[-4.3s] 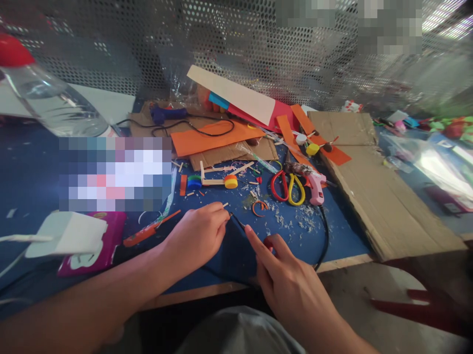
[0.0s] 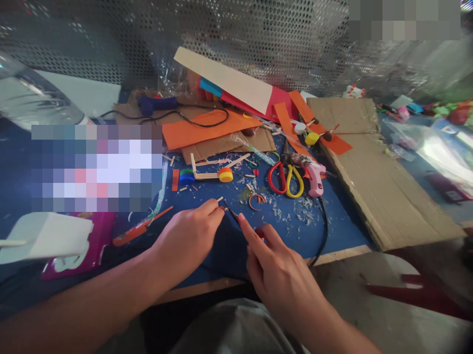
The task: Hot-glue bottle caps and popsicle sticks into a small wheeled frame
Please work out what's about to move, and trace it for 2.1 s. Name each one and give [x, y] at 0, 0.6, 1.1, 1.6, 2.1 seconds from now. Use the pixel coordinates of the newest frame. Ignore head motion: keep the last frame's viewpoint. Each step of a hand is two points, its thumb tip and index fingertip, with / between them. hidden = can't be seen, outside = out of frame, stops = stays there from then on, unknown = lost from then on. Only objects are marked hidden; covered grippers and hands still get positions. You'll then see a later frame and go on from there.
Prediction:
right hand: [255, 248]/[239, 217] [257, 253]/[240, 220] [256, 256]/[238, 222] [261, 259]/[242, 225] [261, 252]/[242, 219]

